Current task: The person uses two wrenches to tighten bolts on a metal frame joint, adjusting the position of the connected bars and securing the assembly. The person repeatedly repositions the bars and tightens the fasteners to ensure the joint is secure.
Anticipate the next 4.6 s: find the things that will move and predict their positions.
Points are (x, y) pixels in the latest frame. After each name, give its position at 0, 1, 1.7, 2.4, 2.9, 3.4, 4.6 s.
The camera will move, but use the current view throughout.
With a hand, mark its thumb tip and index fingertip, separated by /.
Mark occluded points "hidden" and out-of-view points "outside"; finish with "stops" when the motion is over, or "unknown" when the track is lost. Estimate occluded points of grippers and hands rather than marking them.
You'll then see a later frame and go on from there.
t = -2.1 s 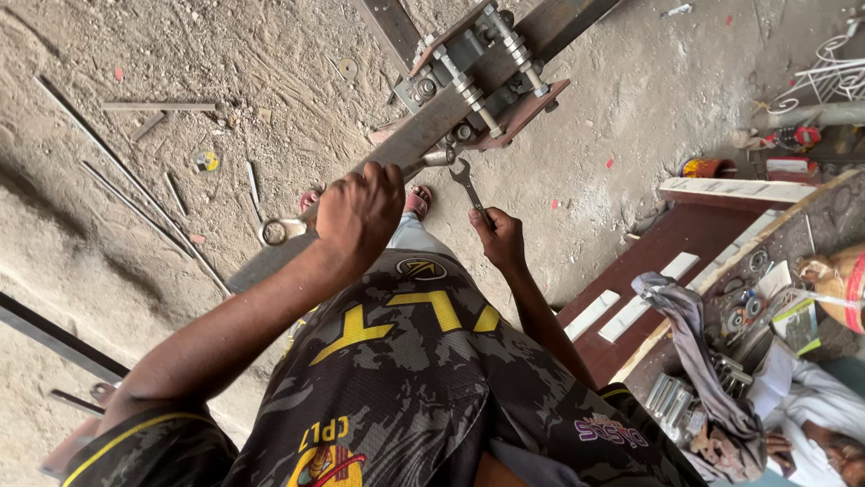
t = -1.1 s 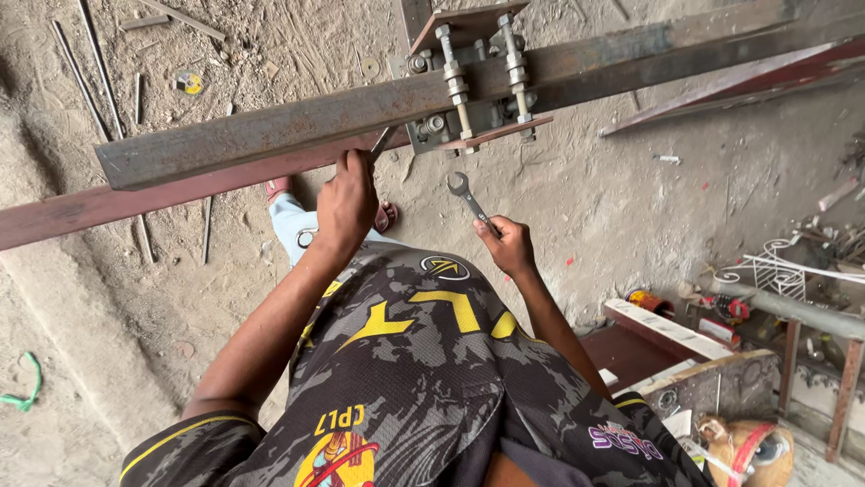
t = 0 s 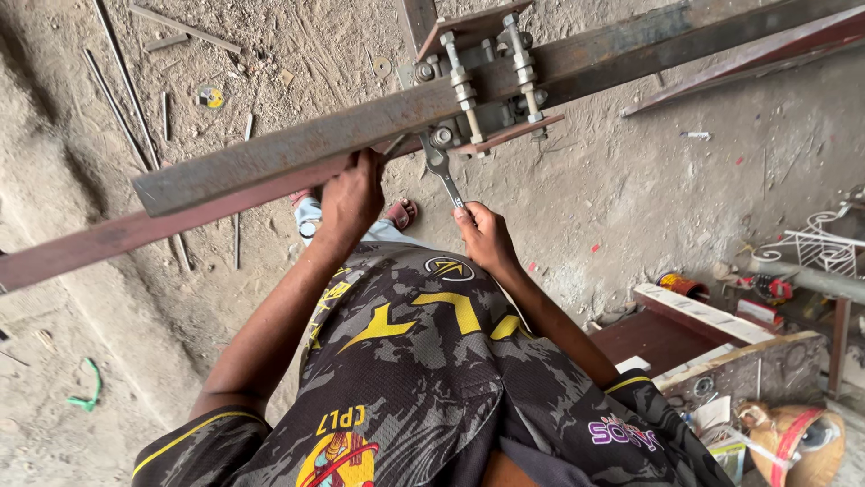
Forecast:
open-ended steel wrench: (450, 187) (439, 191) (439, 193) (437, 192) (434, 184) (417, 185) (410, 179)
long offset ring spanner: (362, 180) (370, 176) (375, 176) (370, 164) (326, 170) hidden hidden
left hand: (375, 167)/(365, 156) (364, 177)/(378, 147) (359, 189)/(374, 147) (351, 193)/(376, 149) (343, 178)/(345, 179) (500, 25)/(478, 10) unknown
right hand: (456, 210)/(453, 219) (435, 212)/(427, 214) (434, 214)/(426, 213) (436, 215)/(427, 215) (431, 209)/(423, 208) (401, 193)/(392, 195) (389, 198)/(383, 191)

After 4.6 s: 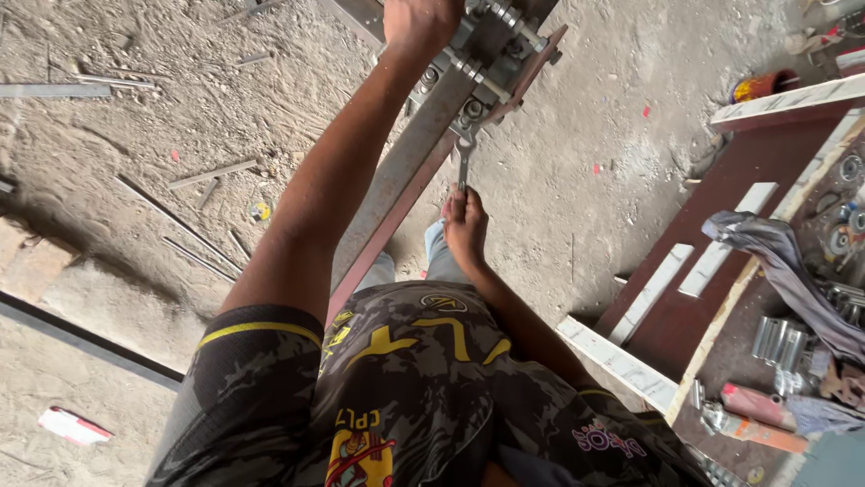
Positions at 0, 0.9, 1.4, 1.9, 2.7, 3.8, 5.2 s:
open-ended steel wrench: (464, 168) (459, 167) (486, 161) (446, 162) (462, 163) (466, 179) outside
long offset ring spanner: hidden hidden hidden hidden (383, 103) (420, 241) (440, 217)
grey square steel tube: (457, 78) (457, 78) (457, 78) (457, 78) (457, 78) (457, 78) (460, 59)
right hand: (458, 195)/(448, 192) (458, 182)/(448, 188) (489, 171)/(481, 172) (436, 169)/(431, 171) (456, 169)/(450, 180) (468, 200)/(460, 205) outside

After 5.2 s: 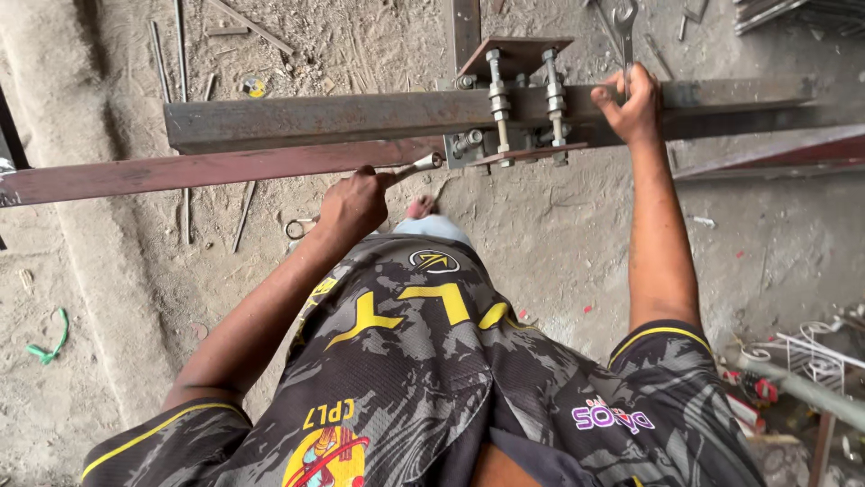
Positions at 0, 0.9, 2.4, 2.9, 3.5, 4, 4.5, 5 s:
open-ended steel wrench: (627, 57) (622, 53) (625, 63) (623, 55) (484, 220) (458, 205) (448, 197) (428, 177)
long offset ring spanner: (365, 193) (385, 183) (386, 178) stops
left hand: (371, 195)/(395, 173) (406, 169)/(410, 170) (400, 175)/(403, 166) stops
right hand: (593, 95)/(625, 91) (583, 113)/(620, 87) (580, 116)/(613, 89) (603, 82)/(620, 85) (491, 234)/(491, 244) (454, 220)/(448, 215) (440, 207)/(438, 199) (423, 179)/(418, 174)

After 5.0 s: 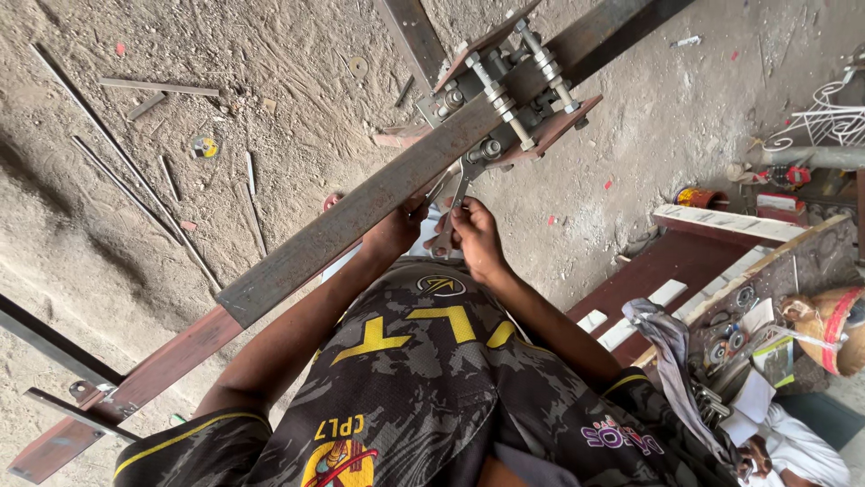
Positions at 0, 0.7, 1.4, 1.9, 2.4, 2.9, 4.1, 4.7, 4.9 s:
open-ended steel wrench: (457, 203) (454, 210) (453, 202) (430, 188) (451, 204) (471, 201) (448, 202) (441, 196) (440, 197)
left hand: (422, 209)/(423, 207) (425, 202)/(427, 199) (423, 213)/(424, 216) (422, 229)/(423, 229) (426, 231)/(430, 208) (432, 226)/(432, 206) (419, 240)/(429, 219) (422, 241)/(438, 229) (427, 236)/(435, 227)
right hand: (454, 208)/(445, 203) (453, 217)/(440, 214) (452, 204)/(443, 199) (422, 186)/(421, 181) (446, 209)/(436, 206) (469, 201)/(457, 200) (443, 205)/(432, 207) (430, 198)/(425, 205) (428, 197)/(420, 202)

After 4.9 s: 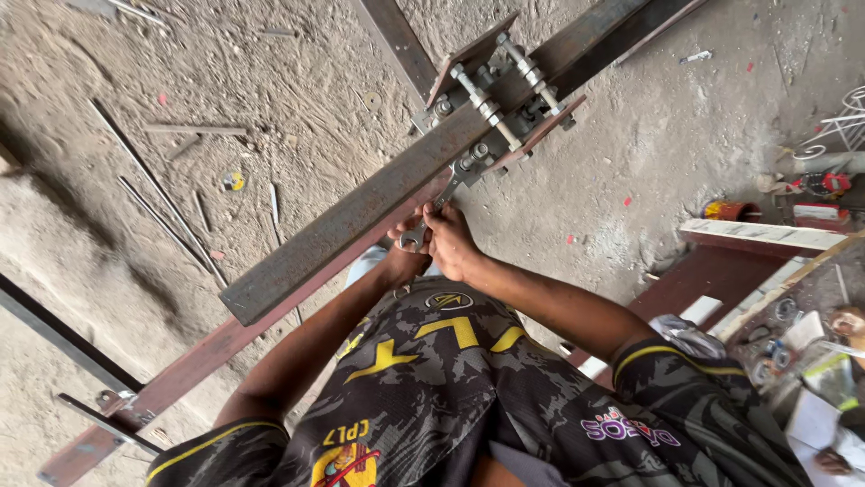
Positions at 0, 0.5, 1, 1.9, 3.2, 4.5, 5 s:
open-ended steel wrench: (438, 204) (457, 210) (465, 229) (461, 226) outside outside (588, 4)
long offset ring spanner: (422, 230) (424, 231) (424, 230) (424, 225) (421, 239) (409, 312) (421, 201)
grey square steel tube: (487, 111) (487, 111) (487, 111) (487, 111) (439, 120) (468, 105) (494, 98)
left hand: (433, 249)/(440, 239) (429, 234)/(433, 240) (433, 228)/(430, 243) (434, 227)/(432, 241) (427, 236)/(433, 251) (424, 285)/(419, 313) (465, 188)/(444, 214)
right hand: (427, 205)/(419, 211) (450, 212)/(444, 221) (459, 233)/(453, 246) (465, 230)/(461, 240) (579, 48)/(588, 5) (586, 48)/(597, 3) (587, 60)/(584, 20)

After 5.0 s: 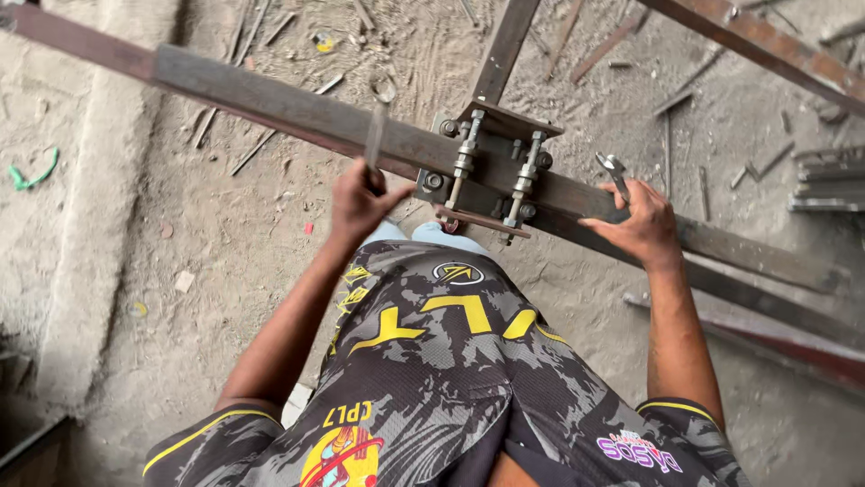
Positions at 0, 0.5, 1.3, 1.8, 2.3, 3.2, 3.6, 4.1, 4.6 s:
open-ended steel wrench: (622, 187) (599, 195) (643, 215) (546, 185) (548, 210) (570, 221) (586, 233) (589, 212) (623, 252)
long offset ring spanner: (373, 156) (399, 179) (412, 197) (386, 199) (375, 189) (383, 193) (385, 191) (384, 191) (380, 174)
grey square steel tube: (507, 173) (482, 171) (544, 189) (483, 169) (467, 163) (488, 188) (516, 208) (489, 191) (486, 190)
left hand: (411, 189)/(377, 185) (431, 211)/(394, 204) (449, 201)/(432, 223) (424, 199)/(416, 220) (413, 202)/(408, 218) (416, 201)/(413, 217) (417, 200)/(413, 217) (415, 199)/(412, 215) (408, 196)/(402, 212)
right hand: (583, 222)/(608, 192) (563, 217)/(595, 182) (612, 235)/(638, 208) (536, 219)/(561, 192) (541, 237)/(563, 213) (558, 248)/(581, 228) (581, 257)/(599, 238) (566, 261)/(594, 215) (600, 274)/(625, 248)

